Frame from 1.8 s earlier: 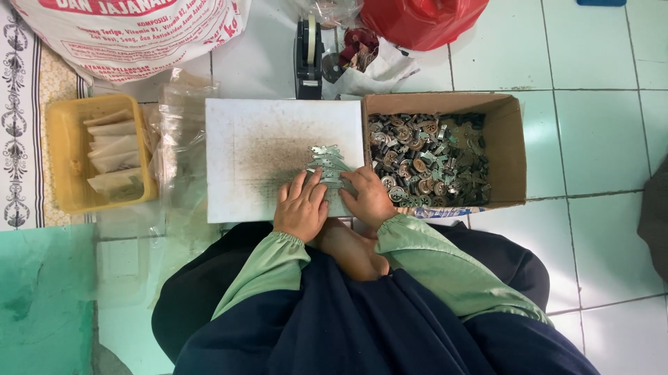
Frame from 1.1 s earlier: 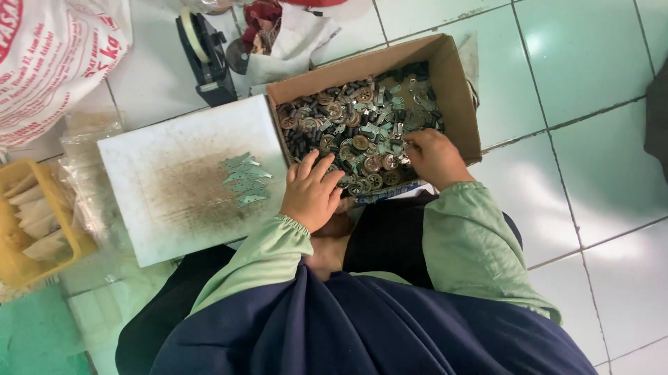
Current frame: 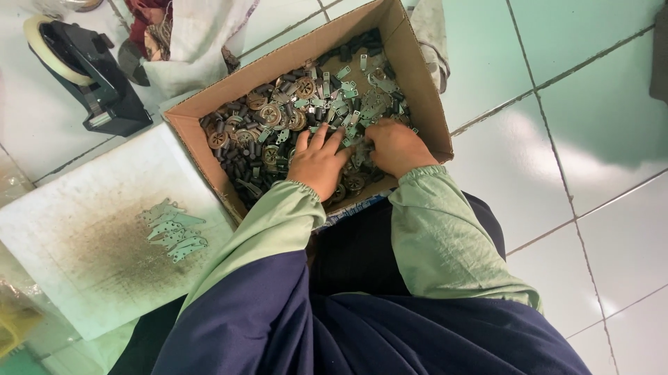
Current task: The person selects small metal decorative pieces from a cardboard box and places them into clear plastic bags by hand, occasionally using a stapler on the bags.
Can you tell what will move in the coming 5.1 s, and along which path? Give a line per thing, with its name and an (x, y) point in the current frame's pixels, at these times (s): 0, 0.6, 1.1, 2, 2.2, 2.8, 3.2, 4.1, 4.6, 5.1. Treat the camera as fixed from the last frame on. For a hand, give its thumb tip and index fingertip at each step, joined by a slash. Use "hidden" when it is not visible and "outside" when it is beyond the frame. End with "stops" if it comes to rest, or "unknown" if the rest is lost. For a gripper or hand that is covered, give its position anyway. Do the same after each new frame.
clear plastic bag: hidden hidden hidden hidden hidden hidden hidden (79, 263) outside outside
small flat metal piece: hidden hidden (307, 215) (172, 231) hidden hidden hidden hidden hidden hidden
left hand: (333, 167)/(351, 147) (340, 163)/(338, 145) (307, 225)/(302, 209) (188, 258)/(172, 231) (180, 260)/(167, 236) (69, 338)/(51, 328) outside outside outside (34, 293)/(45, 285)
right hand: (375, 151)/(369, 138) (363, 148)/(360, 143) (318, 213)/(308, 207) (182, 230)/(173, 221) (182, 241)/(175, 240) (124, 306)/(122, 300) (84, 298)/(71, 287) (45, 252)/(47, 240) outside outside

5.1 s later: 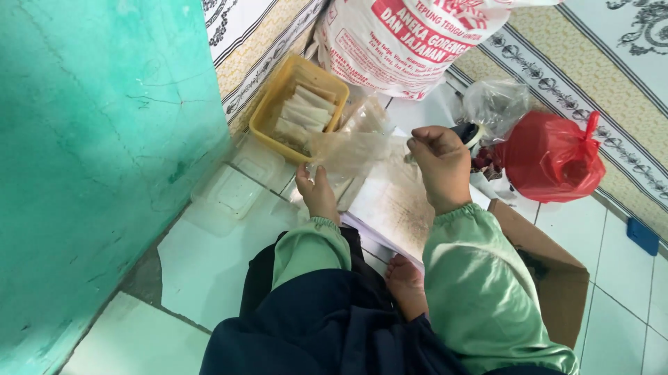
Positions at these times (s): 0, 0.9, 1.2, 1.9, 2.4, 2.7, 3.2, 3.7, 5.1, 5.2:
clear plastic bag: (357, 153) (456, 244) (483, 272) (491, 282) (475, 279) (460, 276) (465, 275) (435, 268) stops
left hand: (320, 165)/(303, 162) (406, 224)/(401, 220) (436, 242)/(425, 233) (468, 269)/(468, 255) (459, 300)/(448, 260) (445, 308)/(446, 278) (447, 312)/(450, 286) (437, 310)/(436, 278) (440, 287)/(436, 251) (440, 285)/(437, 250)
right hand: (411, 142)/(415, 132) (530, 275)/(518, 258) (523, 305)/(525, 310) (516, 353)/(523, 350) (515, 364)/(507, 346) (493, 317)/(503, 310) (500, 310)/(503, 315) (499, 302)/(500, 300) (472, 291)/(477, 298) (473, 292)/(477, 297)

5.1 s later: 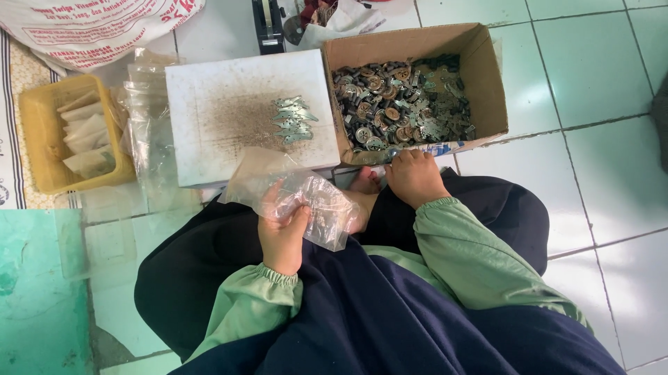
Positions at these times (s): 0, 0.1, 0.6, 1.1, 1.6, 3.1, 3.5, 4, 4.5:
clear plastic bag: (290, 197) (289, 196) (287, 195) (272, 204) (274, 218) (294, 214) (291, 202) (293, 216) (275, 212)
small flat metal piece: hidden hidden hidden hidden hidden (301, 143) (303, 158) hidden hidden
left hand: (311, 209)/(283, 183) (308, 208)/(280, 182) (301, 208)/(270, 180) (261, 210)/(208, 200) (294, 255)/(294, 246) (292, 238)/(287, 235) (299, 222)/(295, 223) (302, 245)/(300, 236) (283, 241)/(279, 232)
right hand: (386, 164)/(400, 165) (388, 165)/(399, 164) (356, 204)/(353, 186) (336, 215)/(334, 220) (312, 239)/(306, 232) (309, 146)/(307, 141) (329, 150)/(314, 150) (326, 124)/(321, 116) (317, 149)/(317, 148)

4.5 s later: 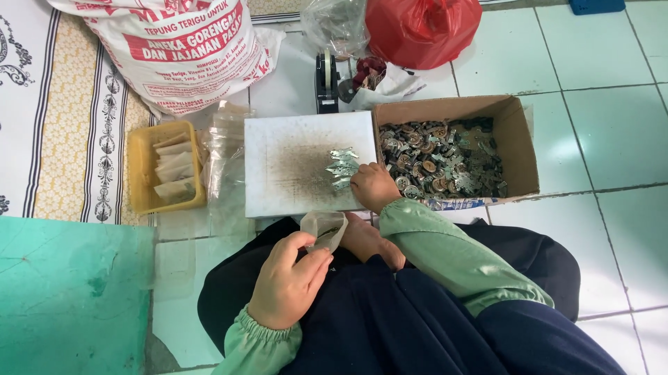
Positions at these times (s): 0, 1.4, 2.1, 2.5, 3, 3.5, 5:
clear plastic bag: (324, 232) (331, 231) (338, 235) (360, 240) (363, 241) (359, 231) (348, 233)
small flat metal piece: hidden hidden (347, 180) (344, 184) (350, 176) (366, 227) hidden
left hand: (328, 259)/(326, 250) (336, 255)/(336, 246) (341, 262)/(342, 253) (359, 272)/(353, 254) (364, 271)/(367, 262) (357, 258)/(358, 250) (349, 256)/(351, 247)
right hand: (354, 183)/(354, 183) (354, 187)/(350, 184) (362, 170)/(358, 165) (354, 186)/(355, 180) (363, 184)/(355, 176) (369, 218)/(359, 203) (393, 221)/(373, 215)

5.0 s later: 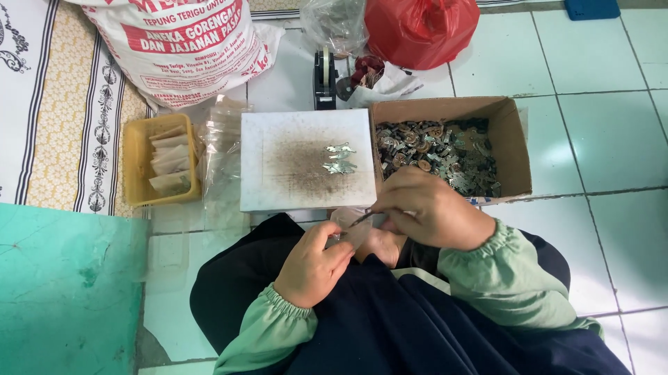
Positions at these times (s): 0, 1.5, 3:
clear plastic bag: (350, 228) (355, 242) (338, 270)
left hand: (350, 251)/(352, 242) (353, 269)/(353, 264) (344, 259)/(344, 249)
right hand: (396, 217)/(377, 210) (358, 167)/(357, 166) (365, 176)/(365, 174)

